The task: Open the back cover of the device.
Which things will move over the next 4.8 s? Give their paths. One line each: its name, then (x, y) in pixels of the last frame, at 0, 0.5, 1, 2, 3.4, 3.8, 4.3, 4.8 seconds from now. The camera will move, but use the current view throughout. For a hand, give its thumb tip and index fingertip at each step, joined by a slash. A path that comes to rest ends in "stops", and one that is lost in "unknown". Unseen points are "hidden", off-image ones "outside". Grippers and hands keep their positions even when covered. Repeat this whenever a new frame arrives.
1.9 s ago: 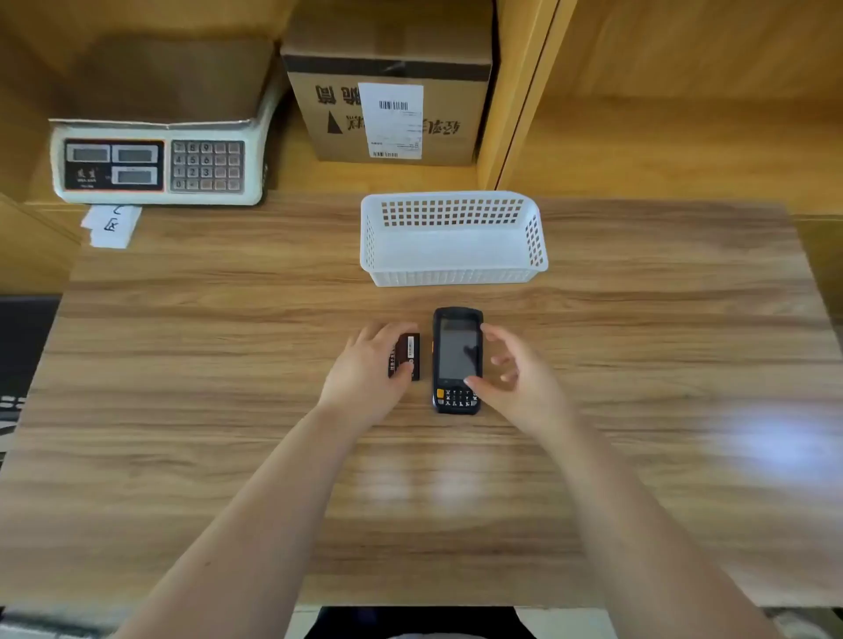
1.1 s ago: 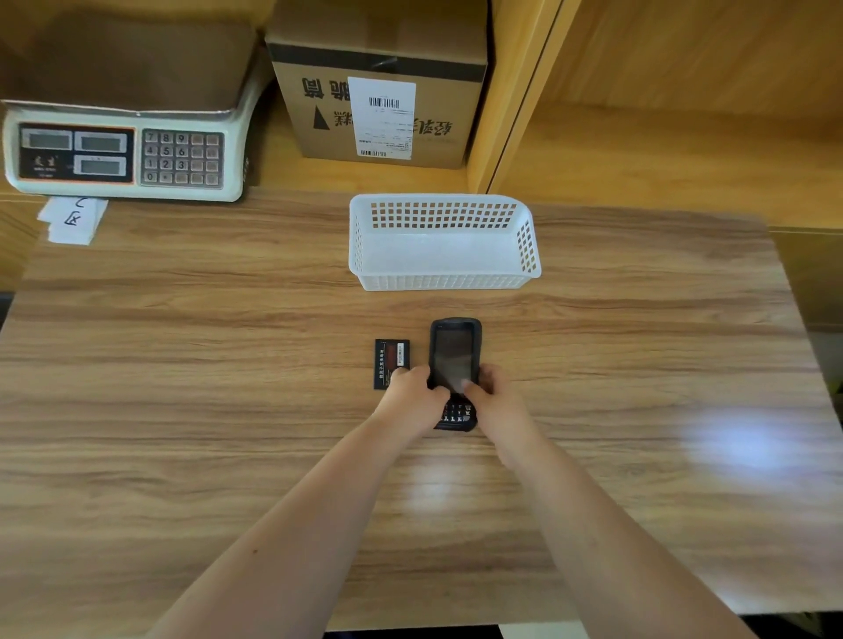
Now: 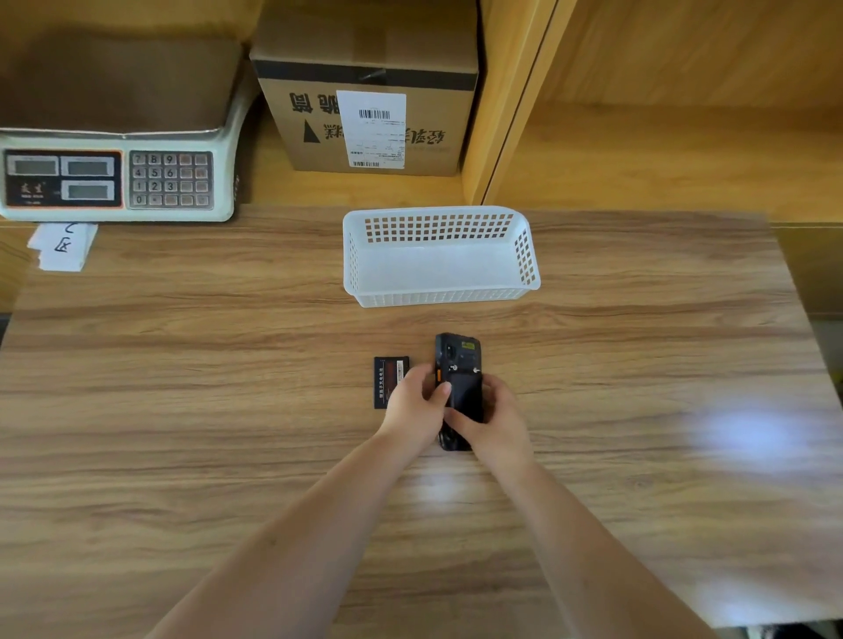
black handheld scanner device: (460, 390) (451, 378) (441, 381) stops
black plastic back cover: (464, 399) (453, 387) (443, 394) stops
left hand: (443, 381)/(438, 366) (435, 379)/(432, 381) (417, 372)/(417, 371) (422, 352)/(412, 323) (423, 348)/(420, 317) (425, 349)/(419, 319) (425, 344)/(420, 315) (442, 432)/(410, 328)
right hand: (439, 410)/(467, 377) (429, 395)/(466, 357) (444, 378)/(464, 347) (456, 358)/(456, 326) (453, 356)/(456, 333) (449, 355)/(457, 330) (448, 352)/(458, 330) (446, 426)/(442, 351)

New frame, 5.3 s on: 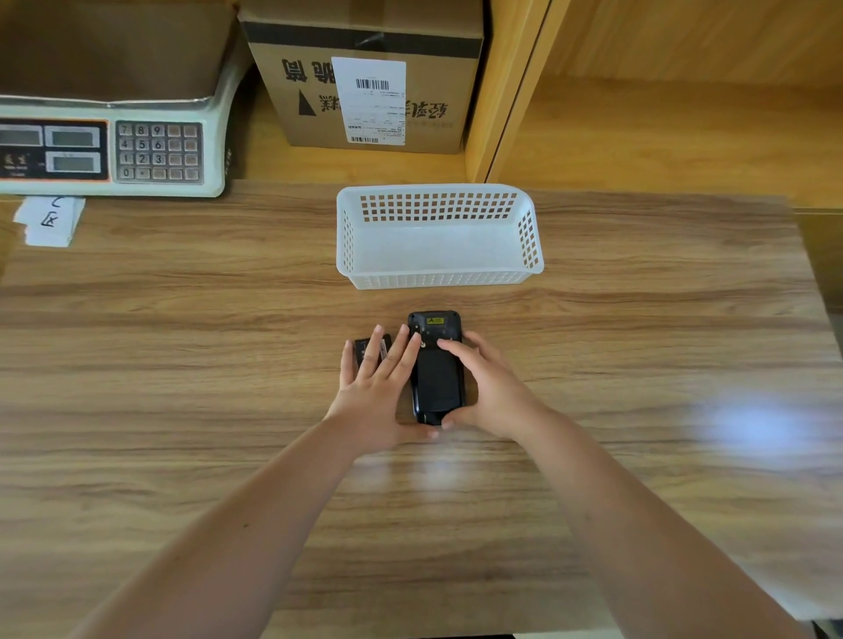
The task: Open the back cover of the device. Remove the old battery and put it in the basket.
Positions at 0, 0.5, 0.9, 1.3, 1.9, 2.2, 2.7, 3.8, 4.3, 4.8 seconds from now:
black plastic back cover: (439, 379) (439, 380) (440, 379) (439, 380) (438, 380) (438, 382) (453, 360) (501, 387) (505, 366) (505, 366)
left hand: (444, 430)/(412, 331) (447, 431)/(413, 329) (445, 431)/(417, 328) (439, 426)/(417, 329) (437, 413)/(425, 324) (431, 418)/(413, 322) (432, 426)/(410, 323) (441, 425)/(414, 332) stops
right hand: (440, 427)/(441, 341) (440, 367)/(438, 344) (466, 352)/(441, 343) (464, 358)/(451, 332) (463, 371)/(459, 358) (454, 378)/(459, 365) (472, 358)/(471, 350) (515, 370)/(522, 358) (439, 402)/(445, 346) (443, 406)/(447, 346)

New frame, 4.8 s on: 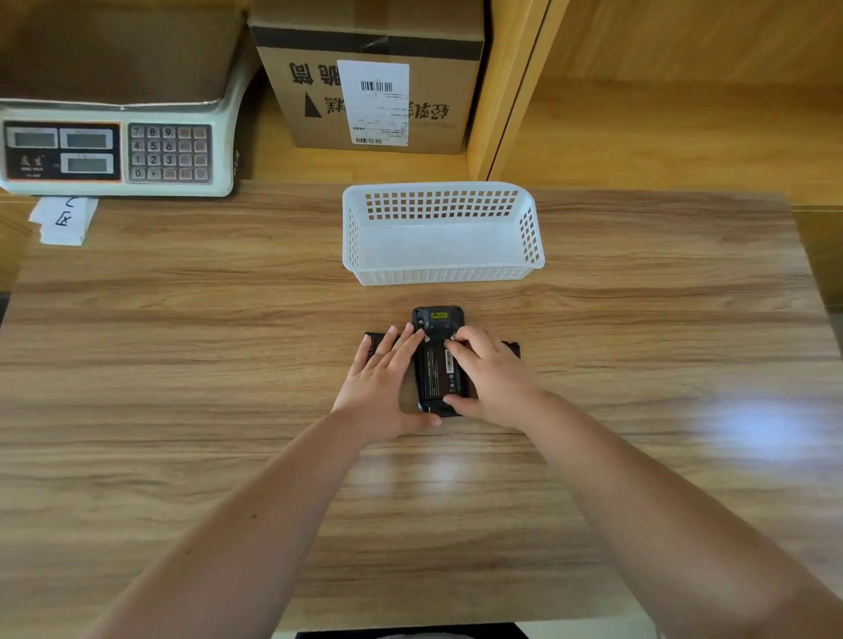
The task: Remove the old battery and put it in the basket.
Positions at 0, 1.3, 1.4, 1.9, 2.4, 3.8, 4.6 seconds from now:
black labeled battery: (441, 370) (439, 368) (438, 368) (441, 365) (442, 365) (449, 221) (446, 258)
left hand: (445, 419)/(419, 326) (438, 394)/(419, 328) (437, 394)/(419, 329) (436, 386)/(419, 328) (434, 380)/(418, 327) (438, 264)/(413, 215) (456, 259)/(421, 235)
right hand: (446, 398)/(450, 339) (452, 389)/(455, 356) (453, 388)/(454, 360) (453, 377)/(471, 386) (454, 370)/(455, 380) (482, 212)/(471, 208) (456, 236)/(455, 237)

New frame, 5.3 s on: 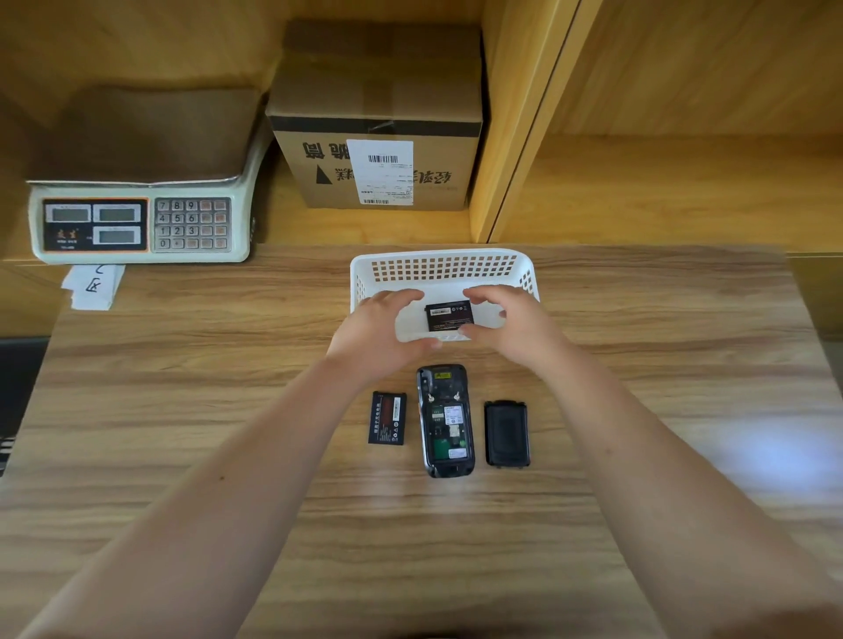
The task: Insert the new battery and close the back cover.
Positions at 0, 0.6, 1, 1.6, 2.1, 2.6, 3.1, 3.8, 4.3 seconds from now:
black labeled battery: (387, 418) (387, 418) (386, 422) (417, 435) (436, 427) (441, 432) (456, 427) (451, 462) (451, 446)
left hand: (440, 344)/(417, 291) (387, 426)/(381, 367) (387, 452)/(386, 374) (419, 460)/(424, 374) (427, 435)/(425, 408) (435, 423)/(426, 406) (449, 397)/(440, 403) (443, 471)/(426, 437) (444, 472)/(422, 425)
right hand: (462, 329)/(466, 292) (459, 429)/(457, 384) (455, 450)/(456, 407) (441, 429)/(439, 414) (444, 433)/(450, 412) (449, 424)/(453, 403) (460, 401)/(462, 407) (459, 466)/(467, 437) (461, 465)/(464, 425)

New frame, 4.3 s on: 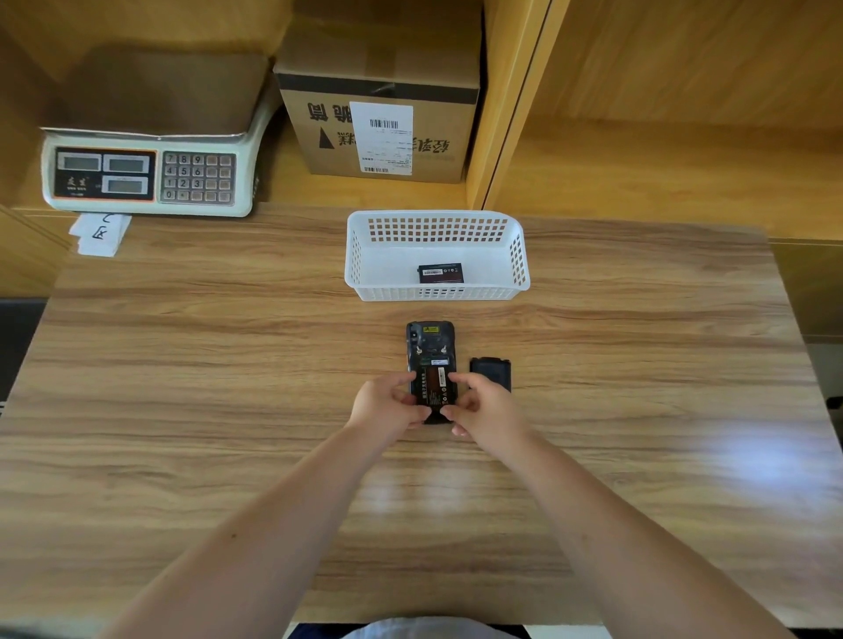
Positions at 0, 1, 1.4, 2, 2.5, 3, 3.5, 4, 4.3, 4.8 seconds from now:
black plastic back cover: (491, 373) (491, 373) (491, 373) (491, 387) (475, 379) (435, 370) (434, 364) (433, 371) (433, 377) (432, 379)
left hand: (427, 415)/(410, 375) (422, 397)/(412, 373) (417, 393)/(407, 371) (408, 381)/(395, 364) (406, 362)/(400, 354) (415, 362)/(412, 353) (415, 354)/(412, 342) (413, 362)/(412, 343) (413, 368)/(411, 350) (411, 372)/(411, 354)
right hand: (444, 410)/(449, 375) (440, 407)/(453, 383) (447, 412)/(452, 391) (493, 428)/(500, 349) (473, 419)/(480, 333) (436, 410)/(442, 323) (441, 376)/(442, 327) (440, 382)/(439, 334) (439, 389)/(440, 342) (442, 390)/(439, 343)

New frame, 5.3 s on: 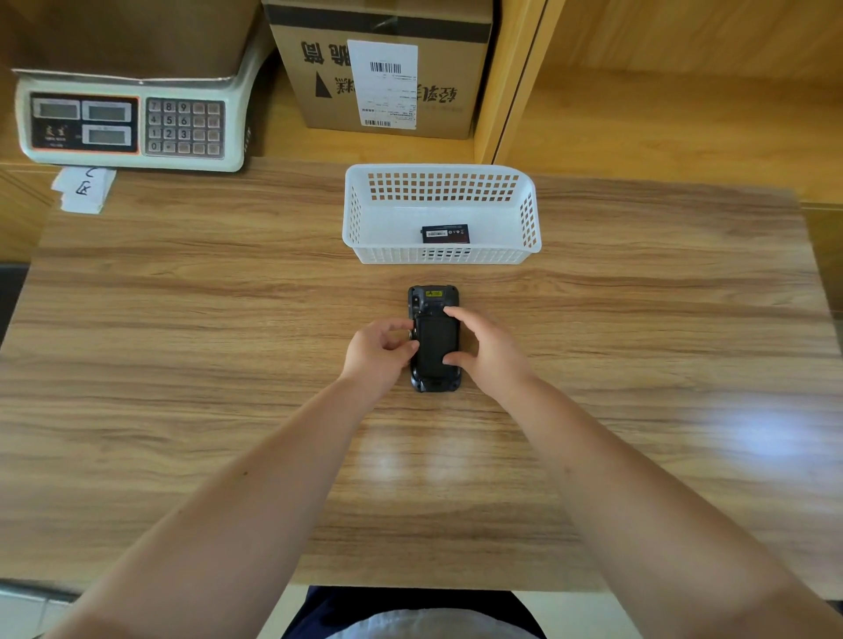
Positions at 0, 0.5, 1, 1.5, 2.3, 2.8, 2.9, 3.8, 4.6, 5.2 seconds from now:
left hand: (415, 342)/(412, 324) (416, 341)/(411, 331) (420, 329)/(411, 332) (422, 327)/(403, 323) (425, 377)/(426, 332) (425, 408)/(429, 351) (425, 408)/(430, 351) (409, 369)/(433, 351) (423, 323)/(418, 305) (423, 322)/(420, 310)
right hand: (445, 357)/(448, 309) (443, 358)/(446, 310) (446, 358)/(448, 312) (448, 354)/(452, 316) (485, 379)/(450, 333) (488, 384)/(446, 342) (487, 387)/(447, 344) (456, 369)/(449, 350) (444, 330)/(453, 314) (444, 327)/(450, 314)

